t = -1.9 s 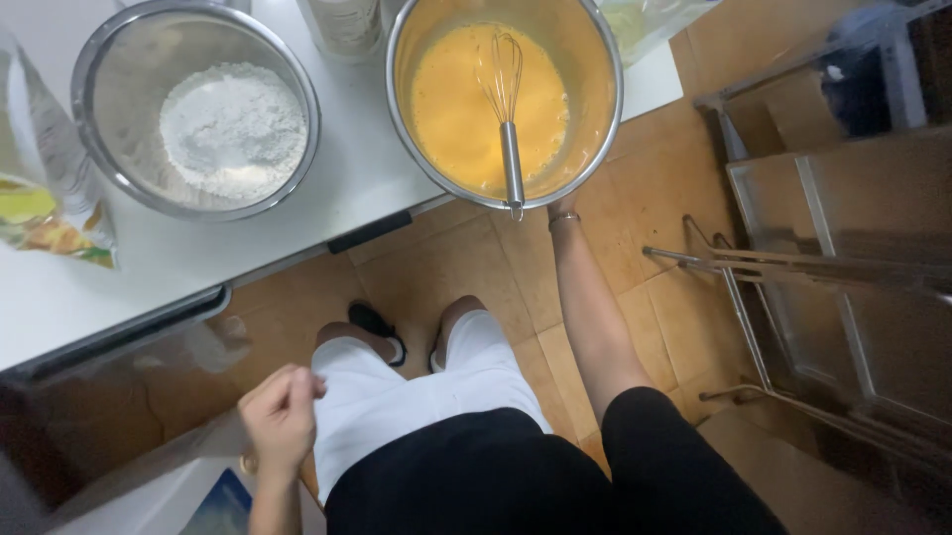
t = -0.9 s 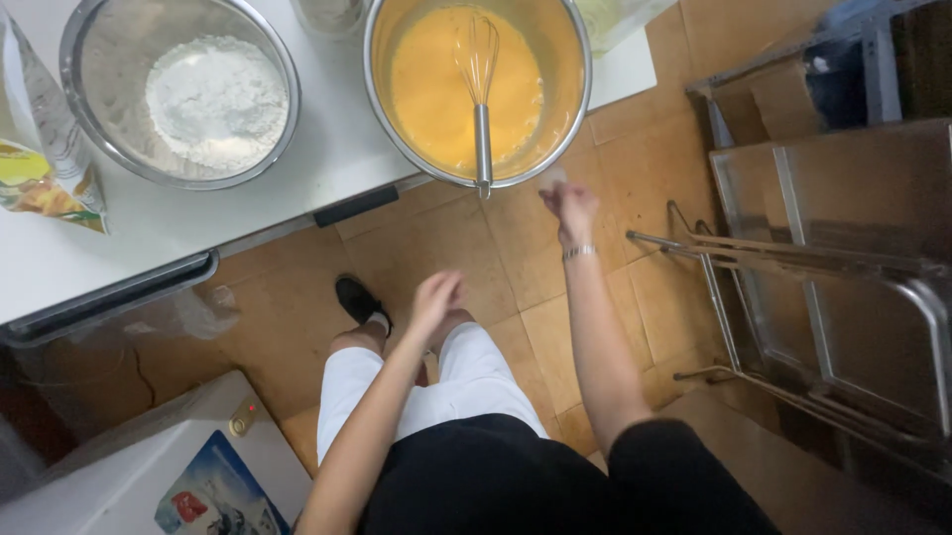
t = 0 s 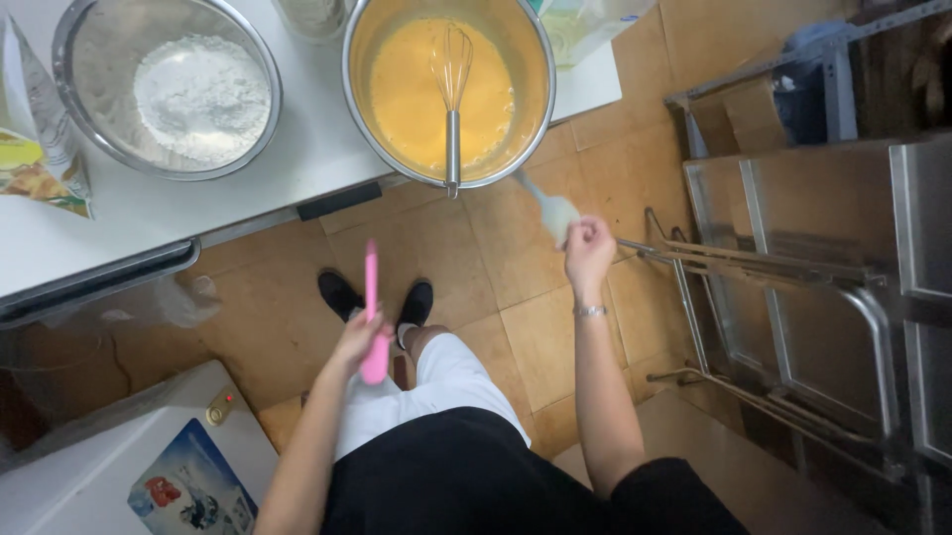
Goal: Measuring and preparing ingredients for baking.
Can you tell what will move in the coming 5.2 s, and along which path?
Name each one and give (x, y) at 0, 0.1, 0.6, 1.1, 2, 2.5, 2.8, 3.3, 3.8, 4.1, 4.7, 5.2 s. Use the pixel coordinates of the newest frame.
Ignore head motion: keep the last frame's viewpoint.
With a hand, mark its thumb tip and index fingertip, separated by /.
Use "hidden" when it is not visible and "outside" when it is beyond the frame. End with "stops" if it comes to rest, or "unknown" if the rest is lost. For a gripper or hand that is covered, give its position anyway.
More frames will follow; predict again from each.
pink spatula: (372, 315) (351, 341) (362, 372) (398, 381) (331, 128) (304, 130) (299, 134) (300, 138) (308, 110) (223, 69) outside (225, 122)
pale spatula with blue handle: (547, 205) (553, 182) hidden hidden hidden hidden hidden hidden hidden hidden hidden hidden
steel bowl of flour: (167, 80) (167, 80) (167, 80) (167, 80) (187, 89) (183, 82) (190, 82) (193, 91) (135, 77) (135, 77) (135, 77) (183, 98)
left hand: (382, 312)/(386, 305) (359, 339)/(364, 336) (366, 386)/(360, 368) (383, 414)/(390, 391) (194, 172)/(183, 157) (186, 175)/(178, 162) (191, 180)/(179, 162) (188, 186)/(185, 178) (48, 206)/(73, 216) (38, 227)/(64, 245) (60, 237)/(84, 251) (196, 181)/(214, 181)
right hand: (572, 219)/(570, 220) (574, 192)/(572, 193) (546, 117)/(544, 115) (453, 356)/(426, 332) (365, 135)/(370, 125) (334, 129)/(331, 126) (327, 130)/(320, 127) (336, 137)/(327, 133) (365, 119)/(357, 113) (299, 71)/(287, 64) outside (254, 81)/(249, 93)

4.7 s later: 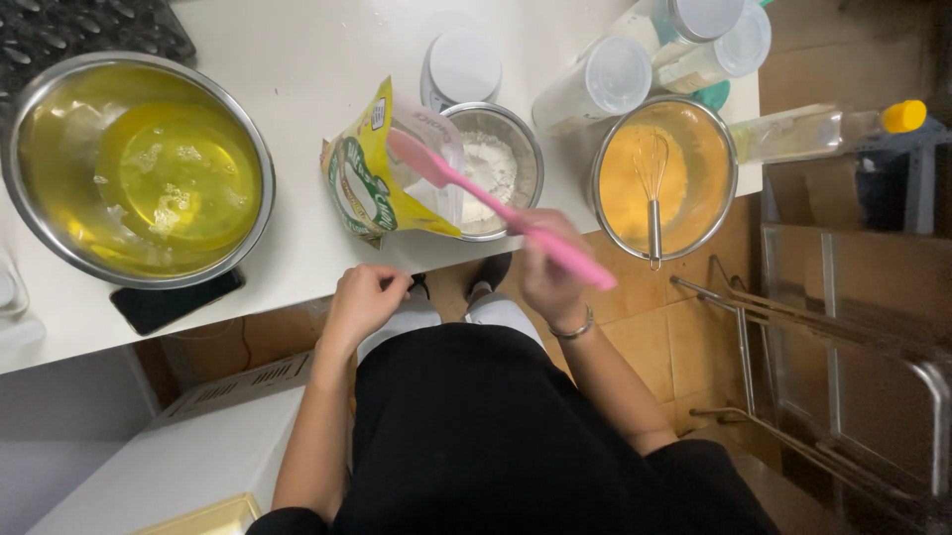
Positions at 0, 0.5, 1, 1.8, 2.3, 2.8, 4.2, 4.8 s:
pink spatula: (498, 208) (626, 242) (484, 240) (440, 231) (489, 231) (620, 112) (350, 198) (441, 189)
steel bowl of flour: (482, 171) (480, 176) (468, 117) (465, 44) stops
yellow and green flour bag: (387, 169) (387, 169) (371, 168) (322, 162) (356, 163) (313, 201) (365, 195) (379, 201)
left hand: (407, 277)/(405, 284) (444, 226)/(443, 222) (441, 198)/(442, 184) (420, 101)/(427, 103) (415, 220)/(418, 210) (343, 249)/(386, 219) (324, 237)/(385, 223) (330, 243)/(385, 231)
right hand: (518, 238)/(522, 227) (669, 228)/(645, 226) (443, 230)/(446, 182) (404, 230)/(404, 205) (451, 235)/(457, 206) (635, 144)/(644, 128) (354, 217)/(354, 205) (480, 180)/(473, 178)

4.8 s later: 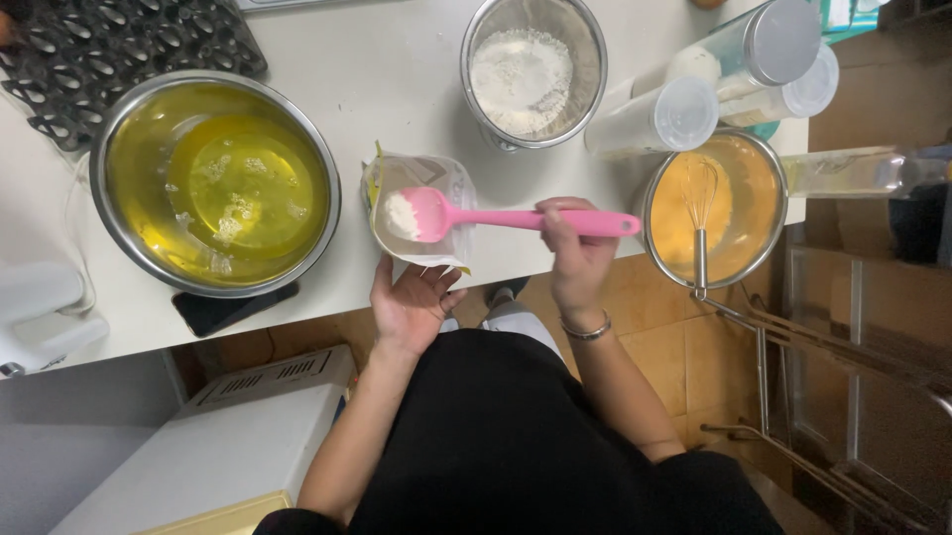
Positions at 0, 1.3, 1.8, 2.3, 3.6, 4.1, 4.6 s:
pink spatula: (509, 218) (548, 215) (578, 191) (606, 125) (537, 195) (527, 201) (527, 201)
yellow and green flour bag: (419, 208) (422, 202) (418, 197) (414, 201) (370, 222) (373, 221) (388, 218)
left hand: (384, 256)/(437, 247) (387, 254)/(433, 256) (387, 255)/(432, 256) (383, 258)/(427, 256) (358, 270)/(403, 258) (362, 273)/(404, 264) (345, 249)/(347, 240)
right hand: (549, 213)/(541, 209) (613, 207)/(600, 210) (659, 191)/(642, 193) (621, 150)/(626, 138) (589, 223)/(573, 217) (564, 230)/(540, 233) (451, 262)/(435, 255)

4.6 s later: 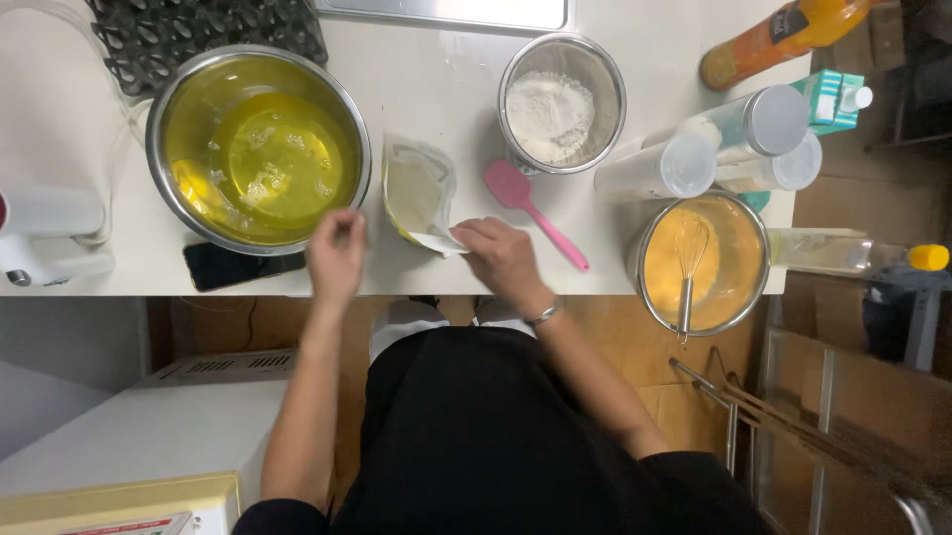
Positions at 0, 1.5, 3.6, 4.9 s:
yellow and green flour bag: (419, 193) (478, 211) (736, 10) (704, 11)
clear jar of white powder: (754, 171) (754, 171) (787, 168) (534, 252)
clear round lid: (796, 160) (796, 160) (799, 159) (577, 234)
left hand: (368, 223)/(371, 217) (403, 228)/(404, 223) outside (548, 278)/(550, 214)
right hand: (467, 245)/(455, 234) (430, 234)/(432, 229) (749, 175)/(817, 138) (549, 244)/(579, 213)

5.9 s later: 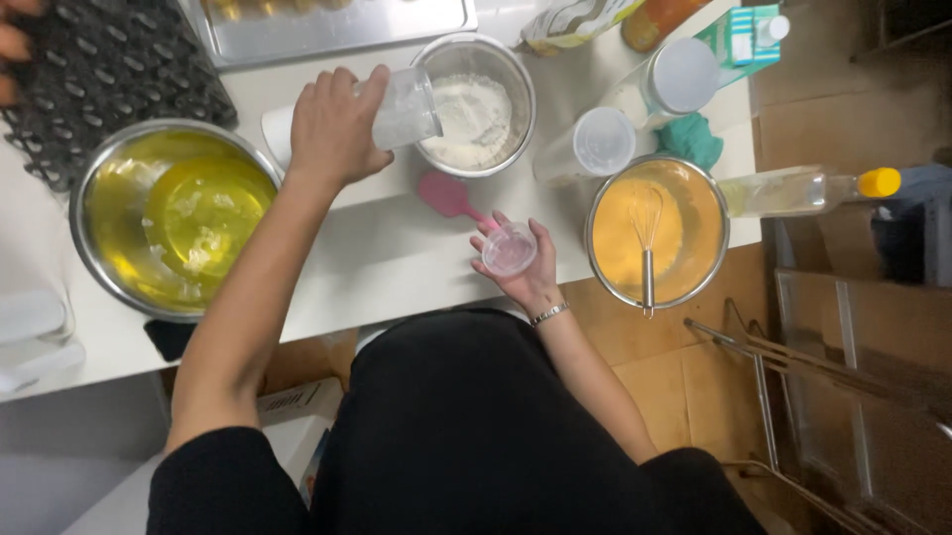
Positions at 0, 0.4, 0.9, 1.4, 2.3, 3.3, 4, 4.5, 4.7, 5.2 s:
clear jar of white powder: (354, 119) (359, 113) (367, 114) (363, 117) (358, 83) (373, 92) (370, 103) (373, 97) (372, 87) (365, 80)
clear round lid: (509, 251) (510, 254) (506, 256) (507, 263) (507, 265) outside (470, 22) (454, 14) (448, 11) (446, 1)
left hand: (384, 155)/(384, 73) (387, 142)/(374, 58) (391, 146)/(383, 62) (386, 151)/(382, 66) (383, 120)/(405, 38) (387, 100)/(401, 66) (386, 121)/(391, 76) (380, 109)/(393, 74) stops
right hand: (532, 221)/(493, 214) (536, 222)/(499, 217) (530, 225)/(490, 221) (521, 234)/(492, 232) (522, 236)/(492, 231) (468, 5)/outside outside (455, 12)/(458, 17) (440, 6)/(453, 1) (436, 9)/outside

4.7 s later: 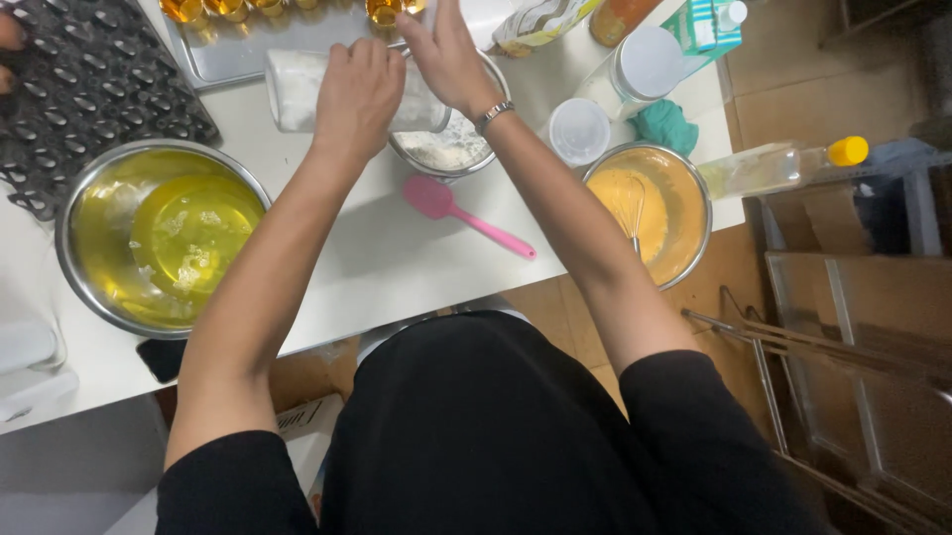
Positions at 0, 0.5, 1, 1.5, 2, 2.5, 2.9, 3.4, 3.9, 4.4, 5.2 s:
clear jar of white powder: (357, 92) (350, 85) (356, 98) (354, 98) (353, 103) (353, 102) (354, 99) (384, 202) (358, 271) (361, 276) (353, 280)
clear round lid: (428, 15) (426, 5) outside (430, 1) (408, 8) outside (409, 78) (390, 178) (356, 263) (352, 266) (350, 270)
left hand: (368, 106)/(380, 72) (366, 109)/(377, 77) (400, 132)/(363, 62) (390, 133)/(365, 63) (389, 133)/(372, 63) (377, 127)/(373, 66) (391, 132)/(369, 66) (411, 231)/(371, 164) (395, 269)/(375, 241) (392, 276)/(368, 244) (385, 273)/(373, 250)
right hand: (421, 10)/(433, 5) (417, 13)/outside outside outside/(417, 11) (390, 7)/outside (391, 5)/outside outside (380, 210)/(361, 141) (348, 291)/(318, 250) (334, 291)/(323, 246) (339, 299)/(334, 262)

